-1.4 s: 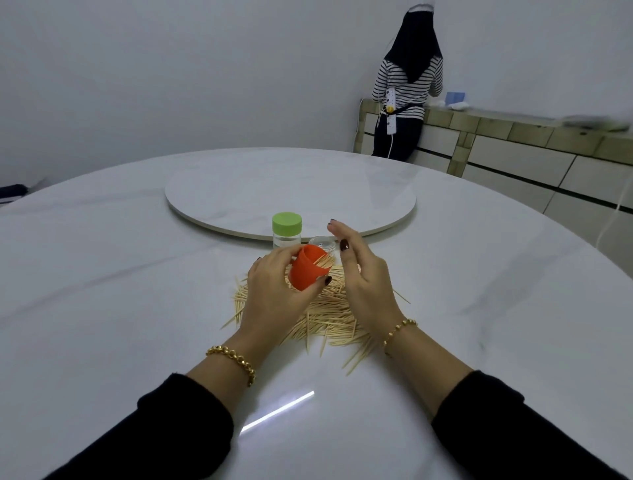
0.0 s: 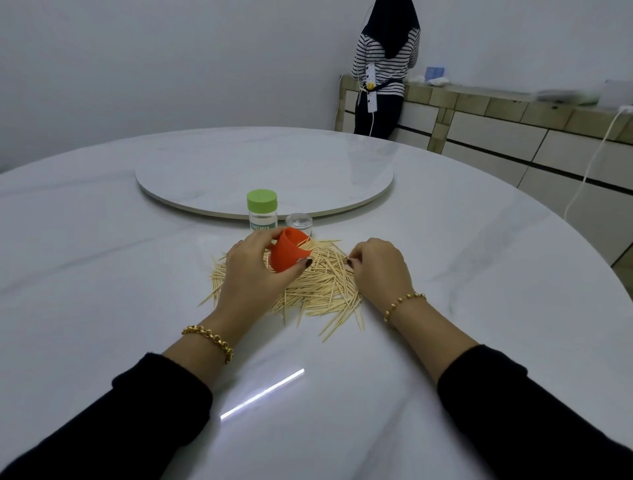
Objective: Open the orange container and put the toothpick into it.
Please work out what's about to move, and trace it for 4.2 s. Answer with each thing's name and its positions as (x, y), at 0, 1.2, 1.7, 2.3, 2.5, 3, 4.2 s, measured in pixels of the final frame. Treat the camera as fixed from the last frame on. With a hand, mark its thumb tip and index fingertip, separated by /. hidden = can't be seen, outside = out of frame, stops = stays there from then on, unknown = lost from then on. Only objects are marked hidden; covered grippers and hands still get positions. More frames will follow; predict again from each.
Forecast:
small bunch of toothpicks: hidden (301, 239) (298, 238) (307, 227) (310, 224) (318, 215) hidden
right hand: (357, 253)/(351, 258) (336, 240)/(322, 236) (324, 233)/(308, 199) (287, 232)/(284, 223) (297, 224)/(294, 224) (332, 199)/(330, 201) (316, 245)/(315, 248)

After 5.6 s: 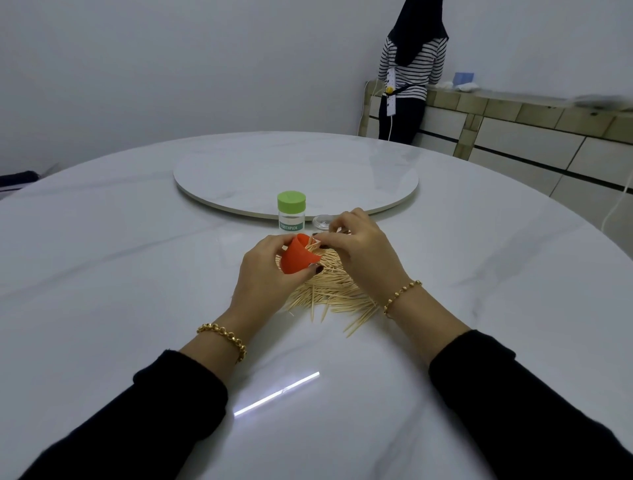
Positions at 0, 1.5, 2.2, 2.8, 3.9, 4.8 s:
small bunch of toothpicks: hidden hidden hidden hidden (336, 253) (343, 204)
right hand: (334, 236)/(319, 236) (329, 234)/(324, 208) (325, 234)/(305, 220) (382, 246)/(377, 239) (339, 249)/(338, 250) (342, 202)/(332, 208)

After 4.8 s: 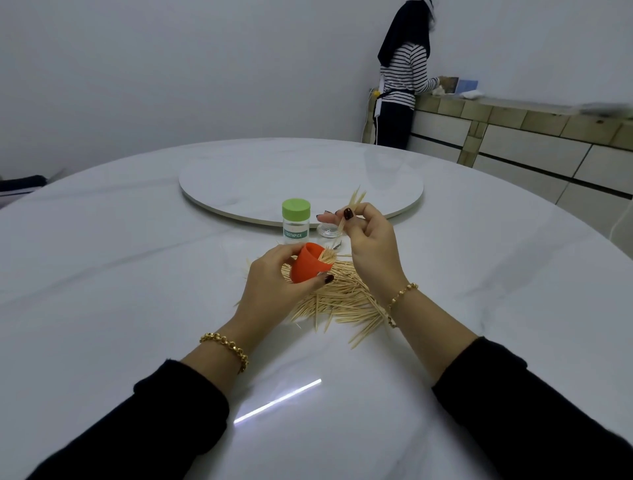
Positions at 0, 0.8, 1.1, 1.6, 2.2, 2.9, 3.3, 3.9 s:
orange toothpick container: (310, 263) (300, 261) (285, 256) (268, 251) (273, 254) (294, 267) stops
small bunch of toothpicks: hidden hidden hidden hidden hidden hidden (337, 260) (322, 257)
left hand: (328, 275)/(311, 241) (319, 271)/(305, 241) (305, 264)/(284, 237) (288, 259)/(265, 233) (292, 263)/(272, 236) (313, 280)/(296, 247) stops
right hand: (347, 211)/(337, 217) (318, 246)/(307, 230) (336, 241)/(331, 252) (318, 251)/(312, 252) (324, 262)/(316, 255) (341, 285)/(340, 281) (354, 258)/(349, 261) (349, 252)/(338, 252)

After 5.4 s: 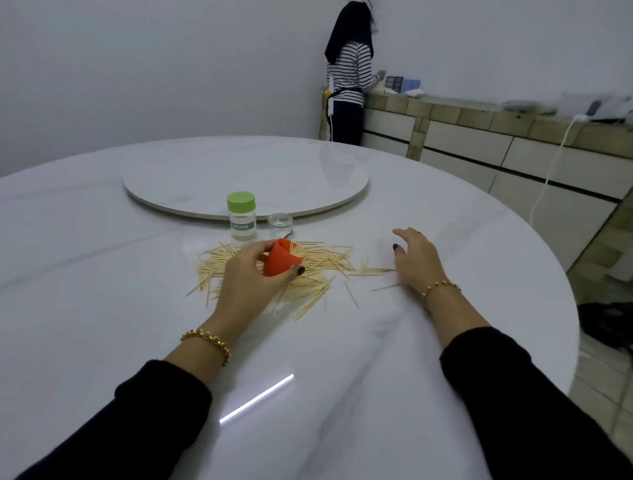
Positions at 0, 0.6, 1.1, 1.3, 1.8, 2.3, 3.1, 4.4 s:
orange toothpick container: (281, 258) (280, 261) (276, 262) (276, 262) (276, 262) (268, 259) (242, 251) (245, 247)
small bunch of toothpicks: hidden hidden hidden hidden hidden (314, 250) (280, 234) (258, 235)
left hand: (301, 267)/(280, 240) (299, 270)/(280, 242) (296, 273)/(276, 243) (295, 273)/(276, 243) (294, 273)/(276, 243) (287, 268)/(269, 240) (264, 258)/(238, 231) (266, 251)/(241, 227)
right hand: (399, 248)/(396, 232) (339, 258)/(336, 254) (339, 246)/(329, 237) (343, 260)/(343, 245) (325, 257)/(336, 267) (326, 244)/(326, 252) (299, 235)/(289, 235) (286, 232)/(283, 207)

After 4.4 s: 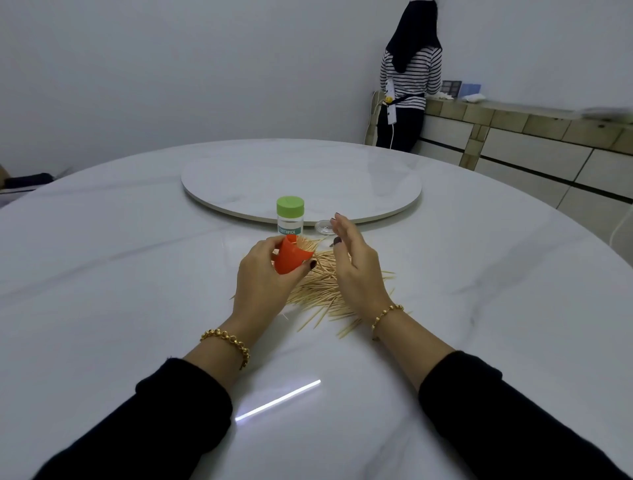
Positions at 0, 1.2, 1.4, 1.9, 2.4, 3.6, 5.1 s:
orange toothpick container: (292, 254) (286, 246) (287, 248) (296, 254) (300, 257) (308, 263) (301, 263)
pile of wooden toothpicks: (315, 282) (315, 282) (315, 282) (315, 282) (315, 282) (335, 287) (320, 285)
left hand: (314, 261)/(290, 234) (309, 250)/(287, 226) (307, 254)/(287, 229) (318, 258)/(298, 233) (319, 262)/(299, 233) (326, 271)/(307, 241) (322, 270)/(303, 237)
right hand: (336, 242)/(334, 216) (319, 245)/(306, 220) (318, 243)/(299, 223) (331, 237)/(318, 215) (379, 246)/(377, 247) (371, 289)/(375, 269) (352, 246)/(342, 240)

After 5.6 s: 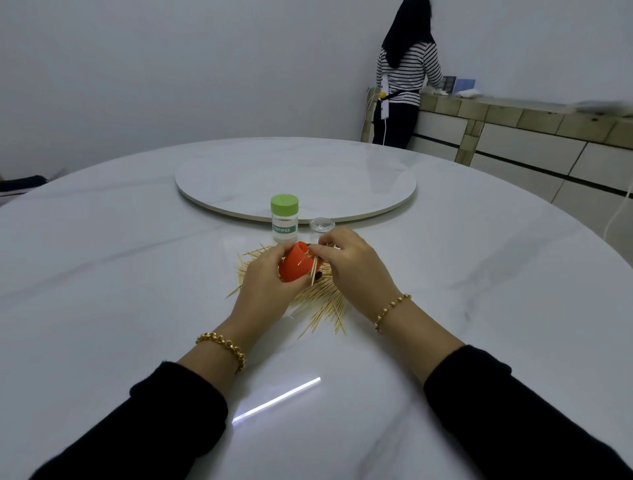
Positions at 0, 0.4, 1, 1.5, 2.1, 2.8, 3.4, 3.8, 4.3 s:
orange toothpick container: (297, 262) (293, 261) (287, 262) (281, 265) (281, 263) (282, 264) (291, 269) (290, 267) (288, 264)
pile of wooden toothpicks: (315, 287) (315, 287) (315, 287) (310, 285) (305, 277) (311, 276) stops
small bunch of toothpicks: hidden hidden hidden hidden hidden (328, 252) (328, 231) (314, 242) (303, 248)
left hand: (317, 271)/(302, 237) (314, 266)/(294, 237) (308, 268)/(289, 238) (303, 272)/(283, 241) (302, 270)/(281, 240) (303, 270)/(281, 241) (311, 277)/(294, 246) (311, 276)/(297, 245) (307, 272)/(296, 244)
right hand: (330, 251)/(314, 250) (340, 247)/(323, 229) (335, 257)/(321, 242) (337, 316)/(323, 280) (320, 278)/(315, 275) (330, 243)/(324, 242) (329, 219)/(320, 219) (318, 234)/(309, 226) (315, 240)/(299, 227)

